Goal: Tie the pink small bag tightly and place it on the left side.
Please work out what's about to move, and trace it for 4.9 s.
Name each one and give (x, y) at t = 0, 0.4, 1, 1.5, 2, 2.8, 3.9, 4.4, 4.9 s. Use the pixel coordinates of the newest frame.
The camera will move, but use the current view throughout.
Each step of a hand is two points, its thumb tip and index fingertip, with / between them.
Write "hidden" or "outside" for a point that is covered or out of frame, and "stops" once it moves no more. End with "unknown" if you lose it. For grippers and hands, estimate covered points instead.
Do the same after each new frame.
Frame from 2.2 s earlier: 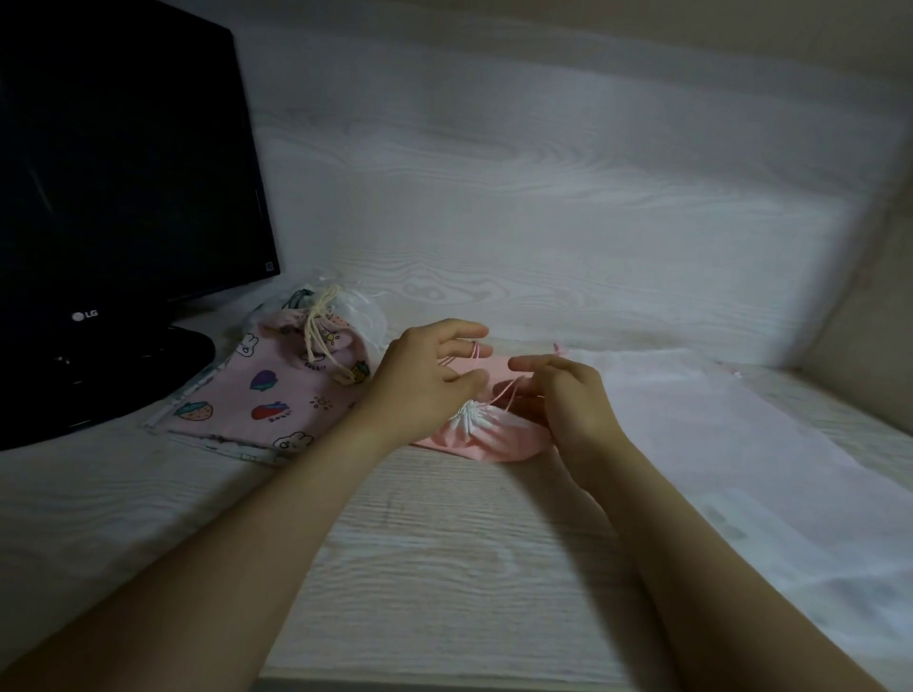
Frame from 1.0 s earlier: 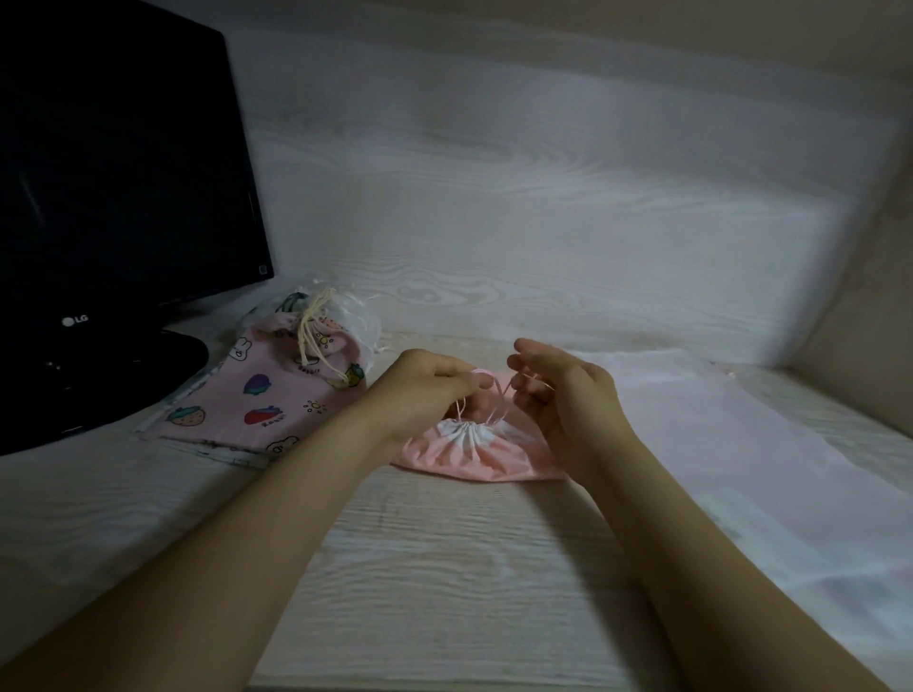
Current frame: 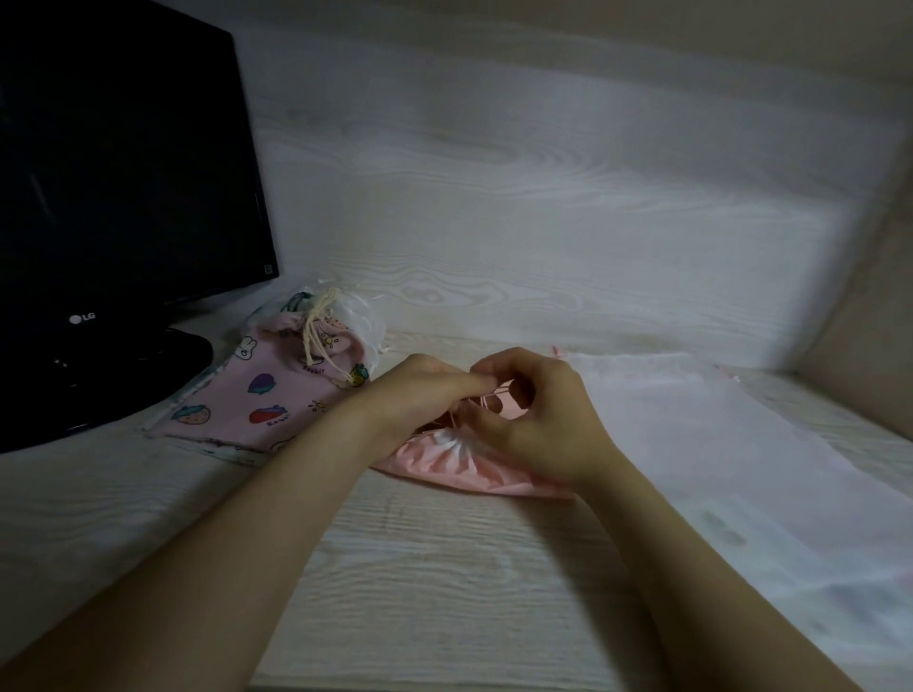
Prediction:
small pink drawstring bag: (468, 445) (465, 429) (494, 403) (482, 392) (476, 390) (480, 392) (473, 413) (478, 423) (486, 415)
left hand: (498, 386)/(493, 412) (482, 407)/(465, 384) (491, 393)/(494, 382) (450, 325)/(468, 391) (453, 352)/(445, 392) (468, 392)/(464, 416) (468, 341)/(459, 367) (478, 364)/(475, 392) (484, 372)/(487, 385)
right hand: (468, 407)/(474, 377) (490, 385)/(483, 392) (503, 360)/(494, 394) (499, 361)/(496, 396) (508, 375)/(490, 373) (510, 388)/(496, 391) (492, 390)/(494, 399) (484, 379)/(480, 387) (514, 371)/(507, 383)

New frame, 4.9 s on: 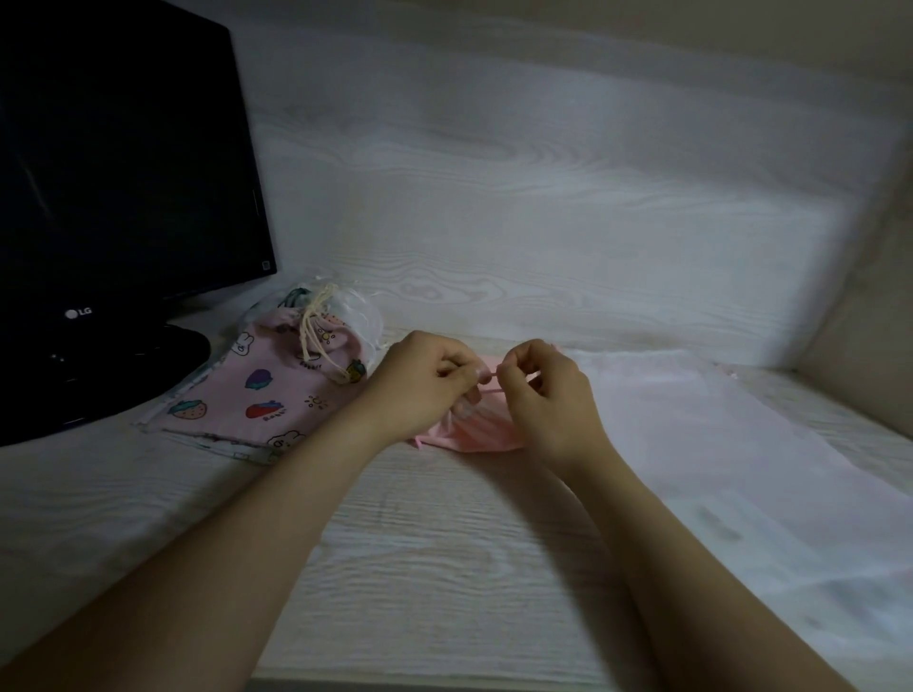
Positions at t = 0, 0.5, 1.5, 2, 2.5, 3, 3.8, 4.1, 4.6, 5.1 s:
small pink drawstring bag: (482, 411) (494, 410) (469, 412) (470, 413) (466, 412) (478, 408) (471, 406) (462, 401) (466, 402) (482, 388)
left hand: (481, 368)/(484, 381) (475, 386)/(488, 400) (482, 360)/(482, 375) (473, 386)/(485, 400) (465, 390)/(461, 359) (451, 375)/(481, 367) (442, 291)/(429, 322) (422, 306)/(396, 324) (430, 347)/(408, 348) (436, 376)/(453, 348)
right hand: (511, 366)/(504, 378) (523, 366)/(514, 354) (474, 385)/(484, 355) (488, 381)/(474, 377) (473, 389)/(472, 394) (495, 378)/(485, 390) (492, 376)/(487, 381) (486, 394)/(486, 396) (498, 381)/(499, 389) (513, 351)/(517, 349)

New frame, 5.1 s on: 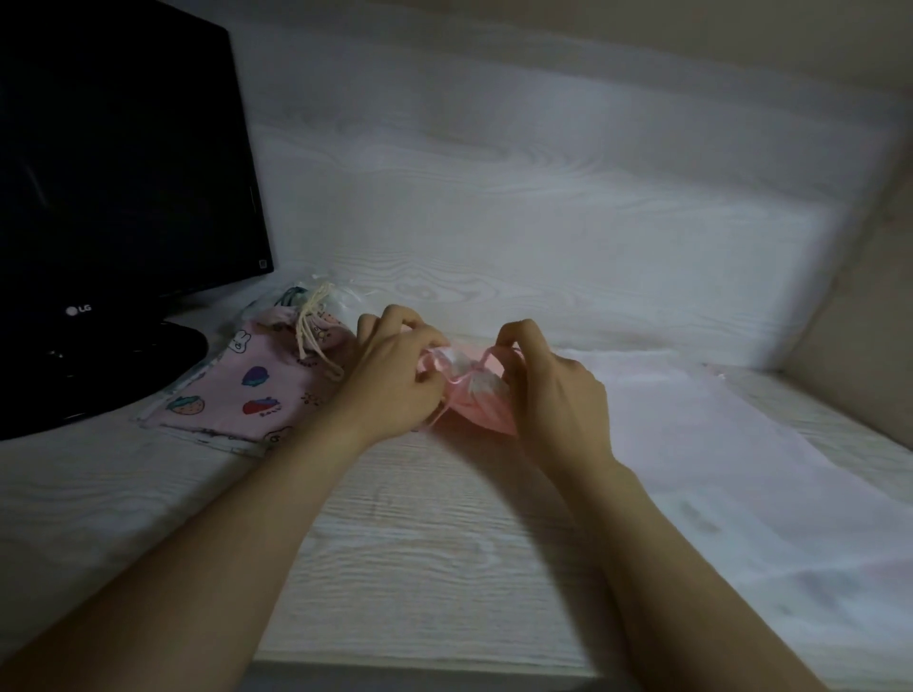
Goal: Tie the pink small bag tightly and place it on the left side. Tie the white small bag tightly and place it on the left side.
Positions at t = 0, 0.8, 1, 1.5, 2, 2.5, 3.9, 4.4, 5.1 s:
small pink drawstring bag: (474, 385) (475, 313) (382, 308) (304, 371) (310, 380) (266, 386) stops
small translucent white drawstring bag: (690, 442) (690, 442) (690, 442) (690, 442) (690, 442) (690, 442) (572, 356) (489, 324) (489, 342)
left hand: (430, 373)/(446, 346) (411, 169)/(415, 182) (324, 132)/(299, 139) (299, 309)/(289, 253) (326, 373)/(302, 314) (441, 358)/(458, 372) (436, 341)/(453, 301) (483, 339)/(469, 328) (441, 392)/(490, 348)
right hand: (503, 350)/(508, 348) (564, 245)/(579, 220) (499, 232)/(492, 223) (358, 356)/(360, 324) (379, 374)/(367, 359) (473, 392)/(450, 387) (527, 362)/(501, 332) (580, 385)/(560, 357) (512, 338)/(575, 308)

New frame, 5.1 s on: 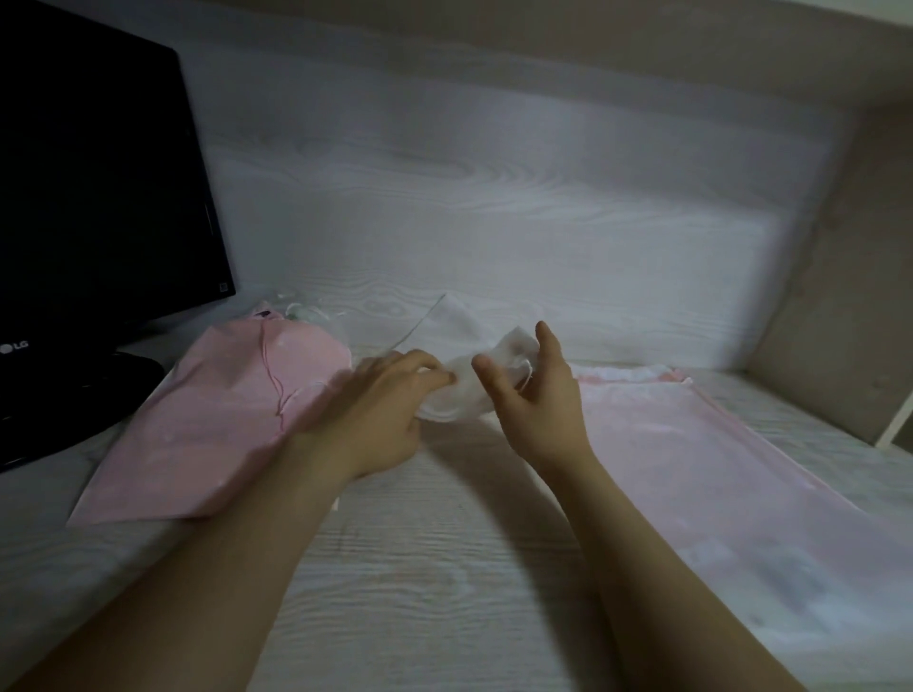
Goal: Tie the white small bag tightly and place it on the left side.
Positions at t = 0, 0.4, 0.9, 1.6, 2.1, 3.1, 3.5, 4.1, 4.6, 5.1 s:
small translucent white drawstring bag: (459, 360) (451, 361) (441, 364) (440, 366) (440, 372) (426, 361) (427, 372) (427, 374) (437, 379) (429, 409)
left hand: (411, 414)/(459, 366) (353, 368)/(365, 349) (368, 337)/(348, 355) (317, 304)/(337, 316) (367, 332)/(349, 339) (339, 327)/(325, 350) (360, 350)/(353, 352) (360, 331)/(362, 339) (423, 349)/(448, 321) (415, 367)/(427, 318)
right hand: (479, 357)/(541, 322) (518, 343)/(532, 348) (562, 343)/(547, 343) (553, 374)/(540, 345) (568, 410)/(560, 383) (547, 354)/(557, 389) (522, 383)/(534, 423) (512, 373)/(505, 367) (479, 366)/(474, 354) (463, 409)/(444, 407)

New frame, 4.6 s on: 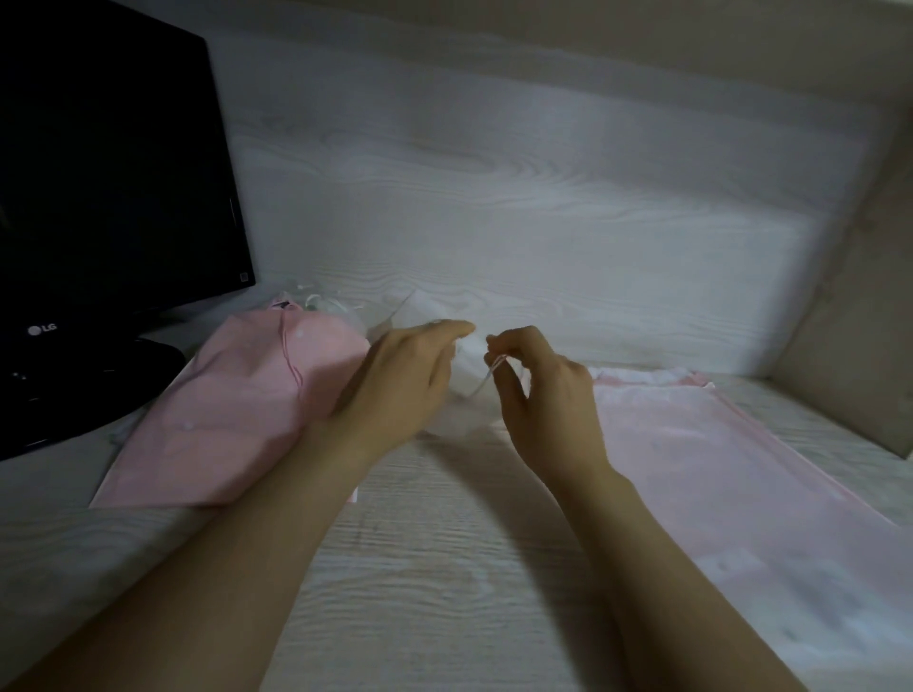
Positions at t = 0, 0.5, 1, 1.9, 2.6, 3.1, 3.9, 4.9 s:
small translucent white drawstring bag: (459, 374) (450, 405) (441, 435) (444, 432) (436, 444) (440, 437) (448, 421) (447, 415)
left hand: (445, 344)/(471, 316) (435, 362)/(448, 313) (469, 388)/(482, 316) (466, 384)/(469, 398) (503, 406)/(496, 433) (470, 378)/(469, 400) (447, 395)/(454, 379) (441, 285)/(405, 319)
right hand: (502, 363)/(497, 350) (483, 406)/(464, 403) (499, 386)/(474, 383) (551, 392)/(536, 366) (523, 359)/(506, 335) (476, 379)/(478, 351) (503, 387)/(482, 394) (485, 367)/(473, 383)

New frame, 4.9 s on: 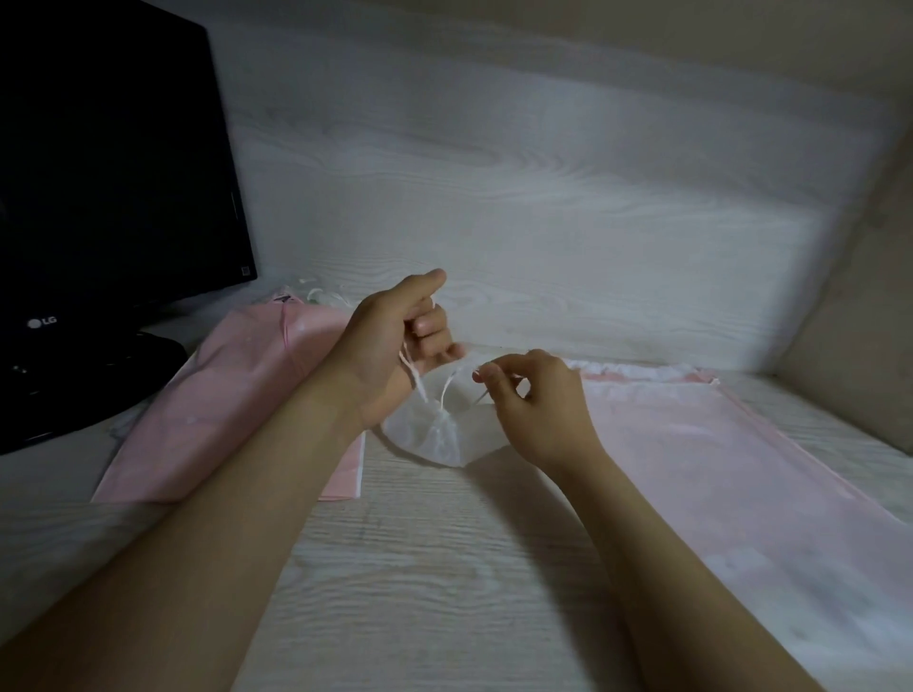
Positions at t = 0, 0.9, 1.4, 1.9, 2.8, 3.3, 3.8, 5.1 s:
small translucent white drawstring bag: (451, 410) (463, 401) (462, 394) (457, 407) (467, 423) (469, 422) (478, 421) (468, 420)
left hand: (445, 279)/(409, 313) (448, 403)/(448, 405) (434, 361)/(415, 385) (476, 345)/(475, 366) (476, 362)/(486, 379) (474, 365)/(476, 379) (473, 388)/(480, 404) (473, 388)/(484, 401)
right hand: (490, 362)/(477, 378) (490, 375)/(499, 401) (488, 387)/(509, 420) (485, 398)/(502, 425) (500, 360)/(496, 354) (500, 361)/(499, 371) (522, 378)/(515, 368) (526, 368)/(511, 357)

